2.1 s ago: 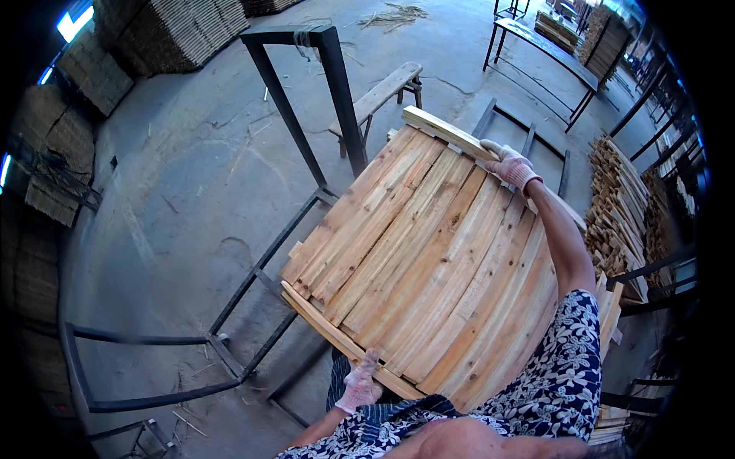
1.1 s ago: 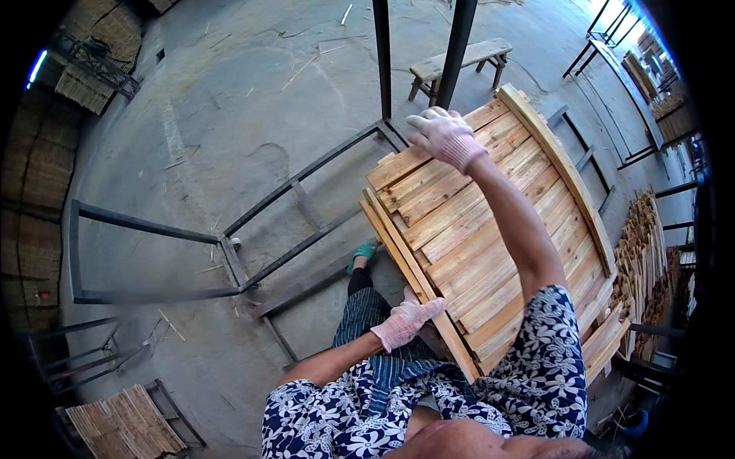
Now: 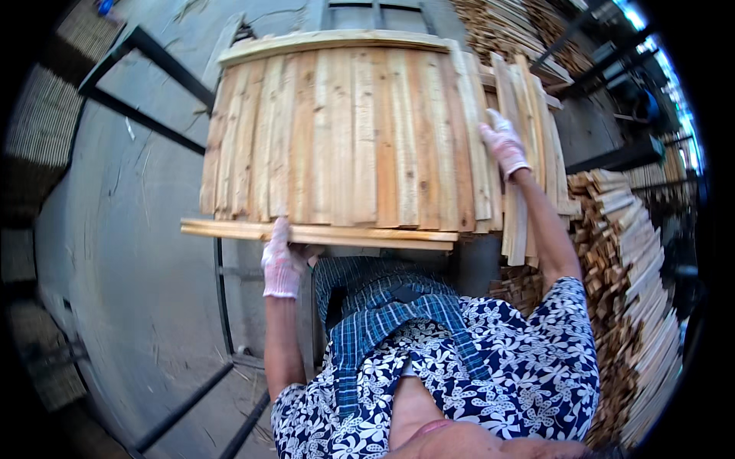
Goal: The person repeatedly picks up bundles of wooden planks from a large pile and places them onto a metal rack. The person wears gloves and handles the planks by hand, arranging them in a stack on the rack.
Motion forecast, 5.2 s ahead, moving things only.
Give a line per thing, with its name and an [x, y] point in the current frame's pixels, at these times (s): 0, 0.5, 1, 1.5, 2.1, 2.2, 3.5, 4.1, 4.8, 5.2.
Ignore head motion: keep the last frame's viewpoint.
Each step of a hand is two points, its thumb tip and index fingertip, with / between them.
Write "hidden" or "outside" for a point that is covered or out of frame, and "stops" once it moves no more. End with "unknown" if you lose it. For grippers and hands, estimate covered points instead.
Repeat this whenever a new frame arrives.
pair of orange-toned wooden slats: [316, 235] [347, 228] [356, 228] [337, 258] [318, 245] [278, 243] [336, 174] stops
bundle of narrow wooden planks: [528, 149] [528, 149] [528, 149] [528, 149] [528, 149] [528, 149] [517, 163] [523, 160] [347, 110] [333, 130]
left hand: [281, 221]/[292, 218] [319, 216]/[325, 215] [327, 215]/[334, 213] [310, 246]/[322, 244] [297, 232]/[308, 225] [289, 232]/[298, 222] [529, 175]/[515, 141] [525, 153]/[493, 142] [358, 80]/[326, 59] [321, 101]/[295, 77]
right hand: [481, 125]/[489, 112] [457, 125]/[467, 115] [457, 129]/[465, 117] [459, 128]/[465, 114] [441, 167]/[438, 139] [418, 267]/[387, 226] [546, 165]/[558, 159] [530, 164]/[544, 160] [342, 108]/[370, 85] [356, 154]/[389, 117]

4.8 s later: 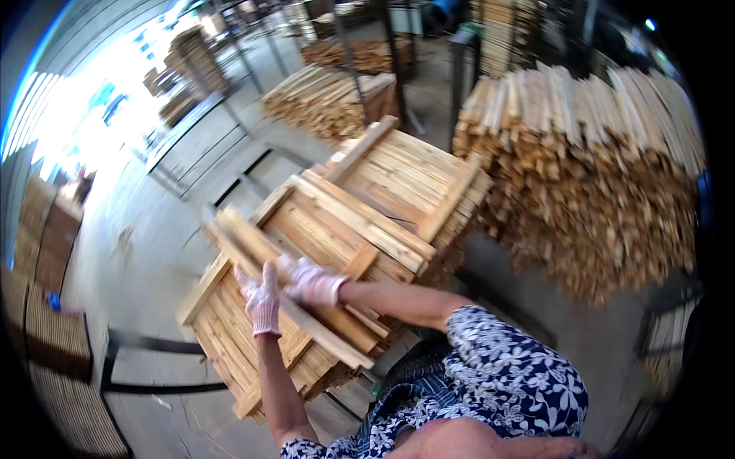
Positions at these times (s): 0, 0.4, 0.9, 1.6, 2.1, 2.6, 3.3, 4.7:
bundle of narrow wooden planks: [287, 287] [291, 306] [292, 281] stops
bundle of broad wooden planks: [523, 101] [523, 101] [523, 101] [523, 101] [547, 116] [546, 133] [515, 159] [406, 188]
left hand: [274, 266]/[249, 267] [270, 294]/[245, 291] [528, 291]/[523, 261] [539, 125]/[522, 115] [544, 118]/[540, 118] [550, 141]/[534, 142] [533, 174]/[502, 163] [369, 206]/[350, 201]
right hand: [283, 288]/[285, 259] [310, 309]/[306, 272] [538, 260]/[540, 243] [569, 143]/[585, 133] [577, 123]/[580, 129] [567, 152]/[571, 144] [538, 189]/[540, 164] [415, 179]/[414, 172]

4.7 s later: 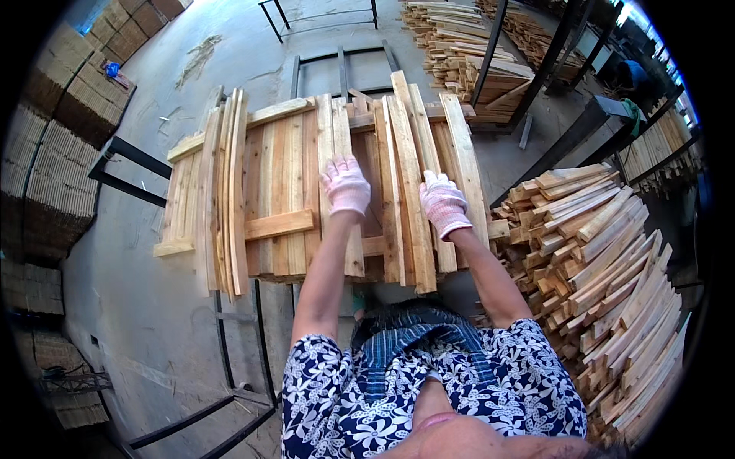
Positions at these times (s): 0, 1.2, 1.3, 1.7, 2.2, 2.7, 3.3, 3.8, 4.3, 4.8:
bundle of broad wooden planks: [413, 184] [420, 186] [419, 186] [420, 174] [400, 176] [354, 186] [375, 185] [356, 176] stops
small bundle of mixed wooden planks: hidden hidden hidden hidden hidden hidden [612, 255] [615, 226] [608, 232] [595, 234]
left hand: [357, 173]/[347, 154] [396, 187]/[383, 158] [392, 188]/[378, 159] [412, 170]/[395, 151] [396, 180]/[369, 157] [317, 187]/[337, 186] [351, 209]/[338, 185] [562, 259]/[582, 235] [577, 250]/[596, 232] [559, 246]/[575, 223]
right hand: [421, 185]/[429, 177] [433, 174]/[439, 149] [435, 173]/[442, 148] [423, 169]/[431, 152] [411, 164]/[421, 146] [417, 159]/[425, 139] [377, 177]/[389, 165] [621, 237]/[630, 238] [641, 281]/[645, 281] [584, 233]/[592, 234]

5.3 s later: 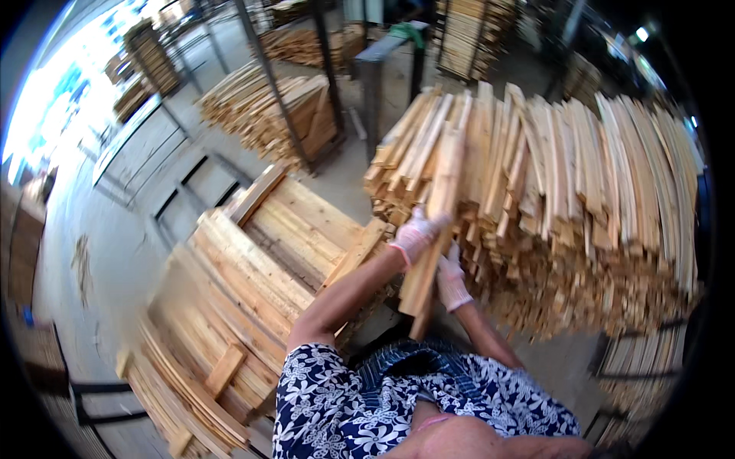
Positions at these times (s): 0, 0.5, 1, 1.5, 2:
small bundle of mixed wooden planks: [436, 218] [332, 228] [317, 238] [313, 236] [308, 242]
left hand: [452, 222]/[424, 210] [352, 233]/[313, 226] [322, 236]/[297, 238] [317, 240]/[292, 248] [294, 244]/[276, 236]
right hand: [436, 251]/[446, 235] [362, 254]/[369, 217] [345, 233]/[347, 203] [321, 222]/[323, 195] [295, 251]/[293, 229]

